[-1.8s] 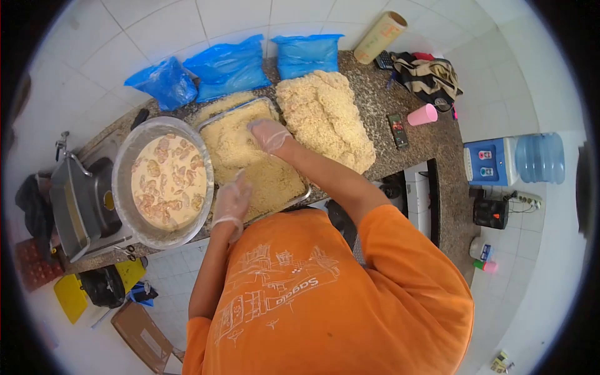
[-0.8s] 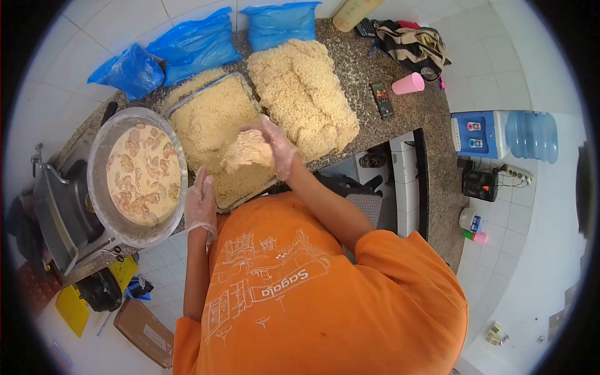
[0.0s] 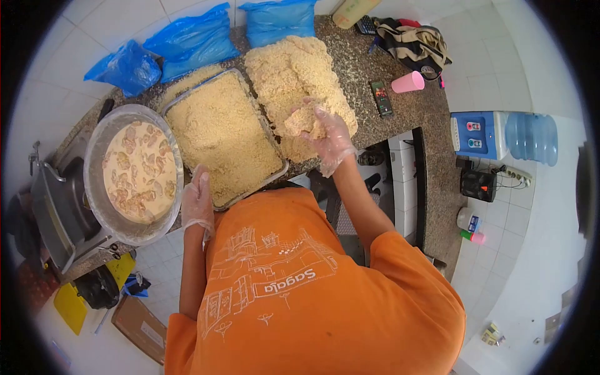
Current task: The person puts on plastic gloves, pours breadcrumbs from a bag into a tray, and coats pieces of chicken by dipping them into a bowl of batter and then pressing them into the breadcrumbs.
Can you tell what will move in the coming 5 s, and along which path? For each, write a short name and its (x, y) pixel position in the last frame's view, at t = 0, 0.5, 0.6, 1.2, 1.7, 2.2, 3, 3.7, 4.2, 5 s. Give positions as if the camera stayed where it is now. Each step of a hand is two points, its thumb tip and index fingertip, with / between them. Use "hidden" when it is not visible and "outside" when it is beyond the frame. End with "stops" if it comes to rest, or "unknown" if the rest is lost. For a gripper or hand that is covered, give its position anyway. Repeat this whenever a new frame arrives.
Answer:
breaded chicken piece: (305, 121) (318, 123) (318, 123) (318, 123) hidden hidden hidden hidden hidden hidden
breaded chicken piece: hidden hidden hidden hidden hidden hidden (229, 115) (241, 110) (293, 112) hidden
left hand: (205, 174)/(201, 168) (207, 175)/(202, 170) (206, 176)/(201, 169) (203, 180)/(198, 173) (218, 168)/(211, 161) (223, 176)/(220, 171) (220, 181)/(216, 176) (216, 183)/(205, 169) (218, 181)/(207, 165) (218, 211)/(214, 202)
right hand: (316, 105)/(305, 103) (327, 115)/(334, 101) (318, 123)/(329, 108) (318, 118)/(326, 95) (260, 133)/(253, 116) (205, 131)/(202, 108) (218, 119)/(219, 106) (244, 97)/(252, 89) (282, 134)/(277, 101) (263, 186)/(264, 175)

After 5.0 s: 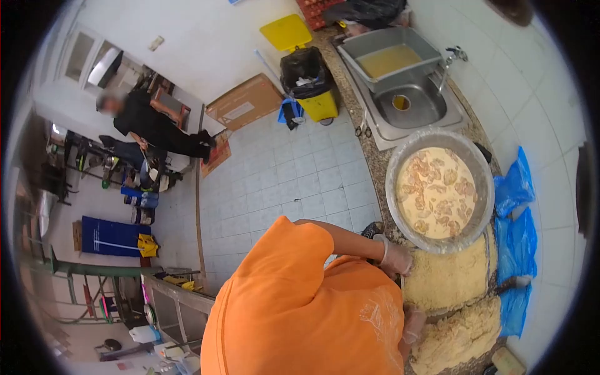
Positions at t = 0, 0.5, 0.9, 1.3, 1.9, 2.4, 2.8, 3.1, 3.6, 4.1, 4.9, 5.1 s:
battered chicken piece: hidden hidden hidden hidden hidden hidden hidden (461, 221) (453, 210) (491, 260) hidden hidden
battered chicken piece: hidden hidden hidden hidden hidden hidden hidden hidden hidden (462, 226) (458, 213) (457, 215)
left hand: (398, 274)/(405, 270) (406, 277)/(408, 275) (410, 277)/(414, 276) (414, 277)/(417, 272) (410, 271)/(410, 270) (428, 291)/(430, 284) (411, 292)/(412, 289) (420, 254)/(427, 252) (399, 202)/(408, 193) (409, 227)/(418, 218) (388, 195)/(394, 187) (394, 199)/(401, 189)
right hand: (402, 307)/(409, 308) (409, 311)/(414, 310) (409, 312)/(414, 313) (413, 305)/(419, 306) (413, 310)/(416, 310) (439, 302)/(440, 299) (424, 306)/(426, 303) (455, 249)/(458, 240) (453, 224)/(454, 220) (484, 261)/(485, 272) (460, 225)/(459, 227) (456, 227)/(458, 227)

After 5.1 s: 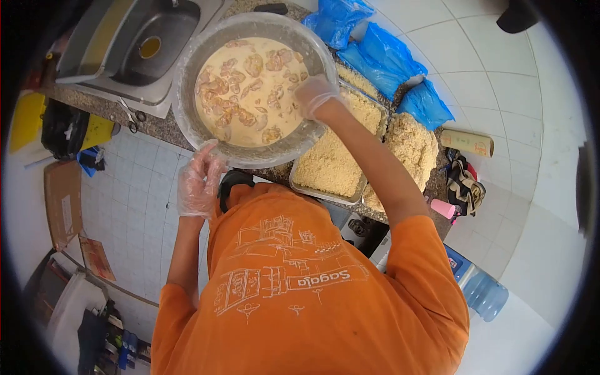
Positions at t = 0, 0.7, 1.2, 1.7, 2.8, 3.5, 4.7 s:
battered chicken piece: (296, 97) (325, 101) (334, 91) (357, 113) stops
battered chicken piece: (271, 135) (271, 135) (271, 135) (271, 135) (276, 134) (371, 139) (350, 129)
left hand: (219, 163)/(215, 145) (236, 178)/(230, 161) (232, 171)/(226, 153) (200, 176)/(195, 159) (220, 175)/(214, 157) (232, 163)/(227, 145) (187, 178)/(181, 162)
right hand: (305, 102)/(306, 99) (346, 107)/(339, 96) (335, 95)/(333, 88) (277, 104)/(282, 98) (278, 135)/(279, 131) (374, 147)/(367, 137) (249, 127)/(256, 124)

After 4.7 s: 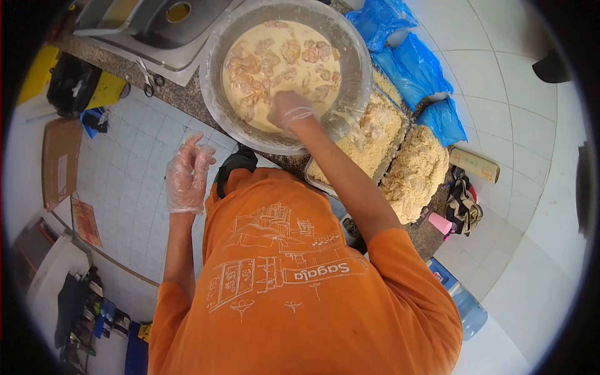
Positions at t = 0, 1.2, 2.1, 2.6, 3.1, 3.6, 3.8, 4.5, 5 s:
battered chicken piece: hidden (284, 107) (372, 155) (361, 147) (361, 147) hidden hidden hidden hidden
left hand: (208, 153)/(203, 135) (257, 163)/(255, 142) (287, 164)/(287, 144) (340, 182)/(334, 166) (356, 176)/(347, 169) (354, 173)/(349, 166) (360, 163)/(357, 155) (339, 168)/(342, 164) (352, 159)/(351, 140)
right hand: (276, 111)/(282, 109) (288, 103)/(290, 102) (377, 161)/(376, 152) (370, 181)/(373, 173) (351, 174)/(360, 160) (359, 170)/(362, 162) (371, 172)/(373, 166) (346, 169)/(349, 166) (367, 160)/(379, 152)

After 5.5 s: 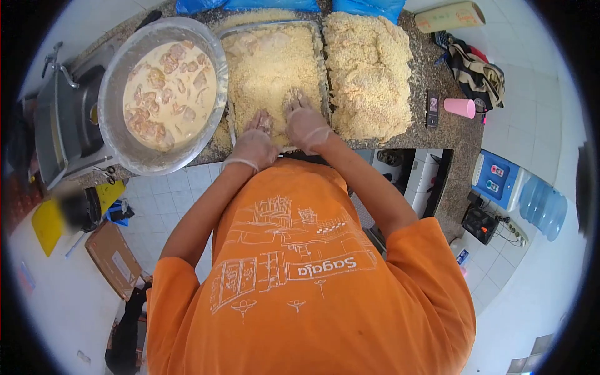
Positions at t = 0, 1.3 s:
left hand: (278, 141)/(267, 127) (254, 125)/(251, 126)
right hand: (290, 125)/(293, 115) (309, 114)/(316, 109)

